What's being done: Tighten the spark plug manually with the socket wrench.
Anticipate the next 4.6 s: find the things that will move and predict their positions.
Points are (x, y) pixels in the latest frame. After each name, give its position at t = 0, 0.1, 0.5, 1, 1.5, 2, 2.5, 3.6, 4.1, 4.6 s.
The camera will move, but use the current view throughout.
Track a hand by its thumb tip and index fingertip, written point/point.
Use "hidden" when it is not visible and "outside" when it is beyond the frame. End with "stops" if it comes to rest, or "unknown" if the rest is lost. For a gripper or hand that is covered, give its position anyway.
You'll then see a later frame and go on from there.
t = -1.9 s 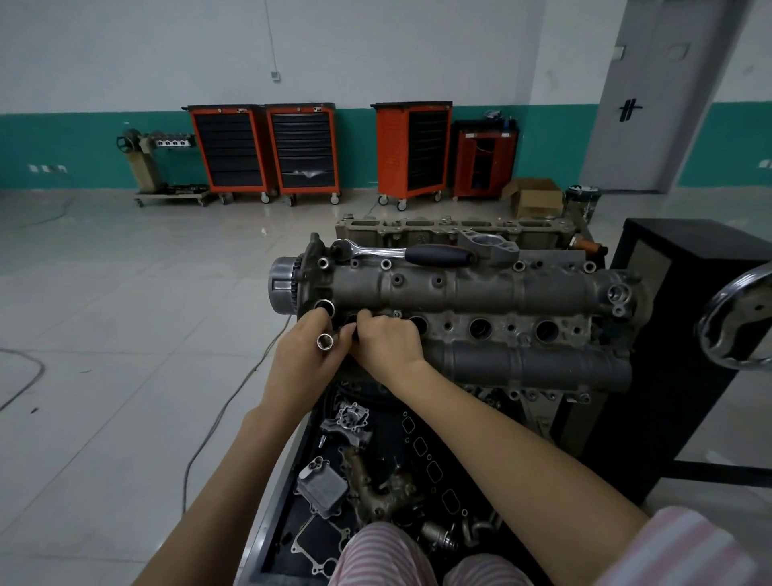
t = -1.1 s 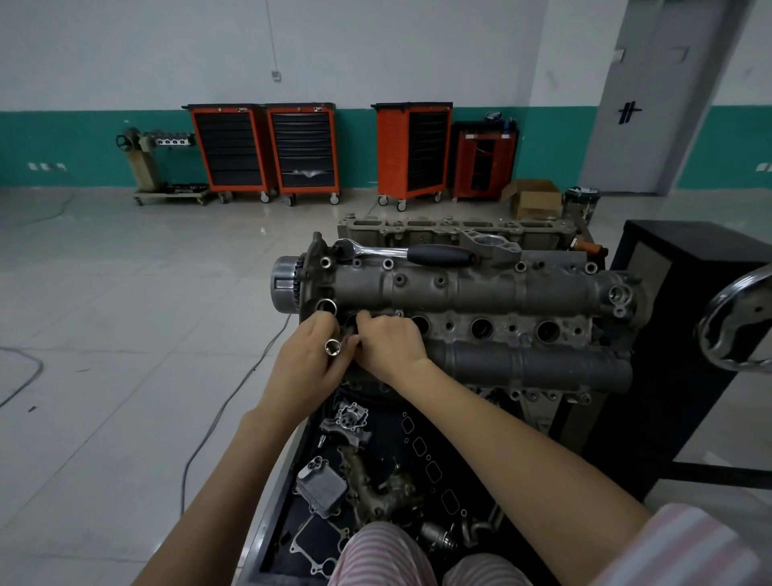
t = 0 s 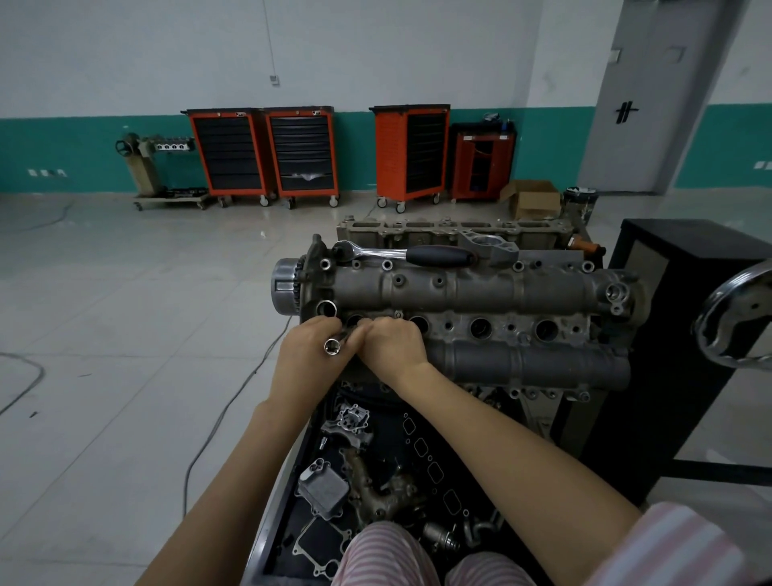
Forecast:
left hand: (365, 329)/(327, 351) (362, 329)/(329, 350) (358, 337)/(334, 344) (354, 338)/(337, 340) (361, 327)/(333, 349) (368, 330)/(335, 349) (351, 338)/(335, 342) (310, 274)/(363, 262) (323, 300)/(326, 273) (287, 256)/(323, 231)
right hand: (360, 325)/(366, 326) (360, 326)/(367, 328) (358, 327)/(365, 323) (359, 328)/(370, 323) (359, 326)/(366, 326) (356, 328)/(362, 326) (354, 342)/(364, 316) (366, 338)/(353, 319) (336, 281)/(346, 257) (339, 359)/(342, 315)

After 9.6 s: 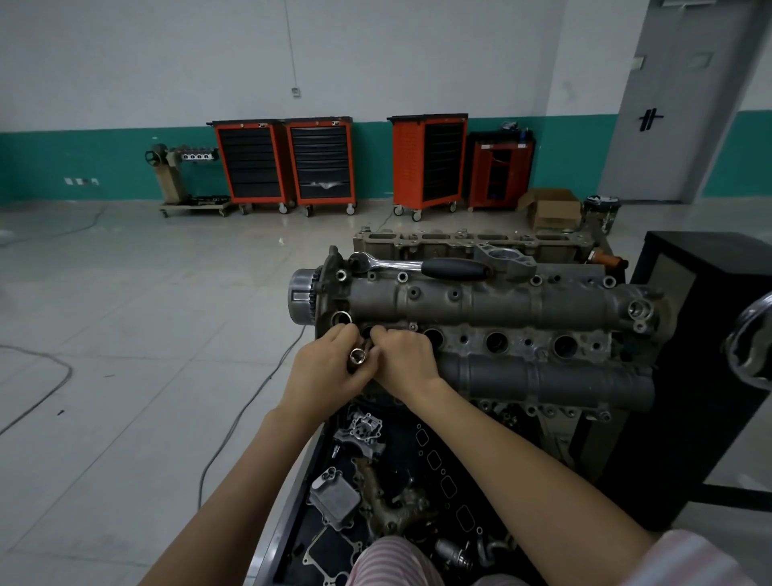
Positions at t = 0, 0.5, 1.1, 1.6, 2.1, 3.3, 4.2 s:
chrome spark plug socket with extension bar: (361, 353) (352, 354) (349, 356) (324, 355) (388, 367) (427, 364) (429, 360)
left hand: (378, 348)/(351, 353) (368, 344)/(346, 353) (376, 332)/(349, 355) (328, 331)/(327, 367) (386, 340)/(381, 378) (449, 351)/(422, 372) (453, 350)/(432, 365)
right hand: (368, 344)/(377, 340) (365, 345)/(381, 343) (362, 351)/(378, 349) (378, 356)/(402, 355) (442, 354)/(453, 355) (435, 348)/(444, 352) (436, 369)/(445, 361)

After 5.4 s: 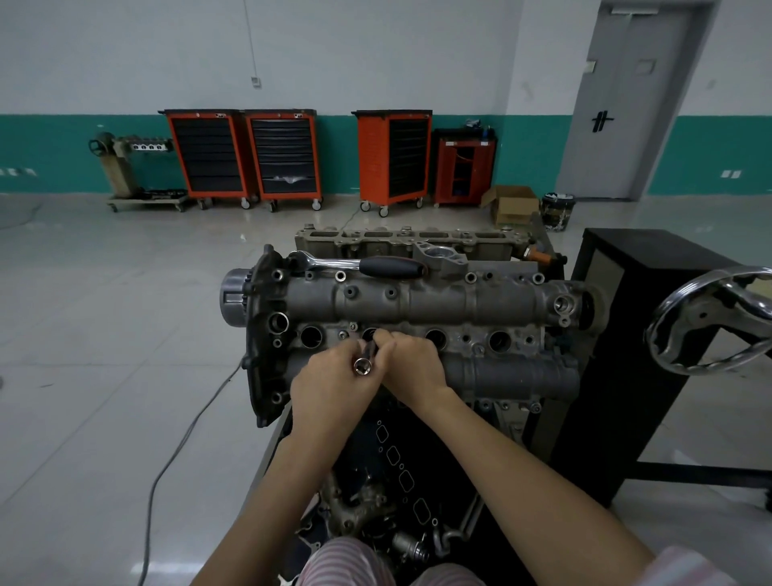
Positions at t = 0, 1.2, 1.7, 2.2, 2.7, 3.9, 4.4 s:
left hand: (389, 342)/(360, 371) (381, 339)/(362, 371) (383, 344)/(357, 372) (380, 351)/(359, 377) (377, 351)/(360, 368) (381, 344)/(359, 375) (375, 356)/(354, 372)
right hand: (377, 359)/(384, 355) (373, 363)/(383, 357) (377, 365)/(385, 356) (379, 344)/(386, 347) (373, 342)/(381, 341) (372, 335)/(382, 346) (369, 344)/(381, 349)

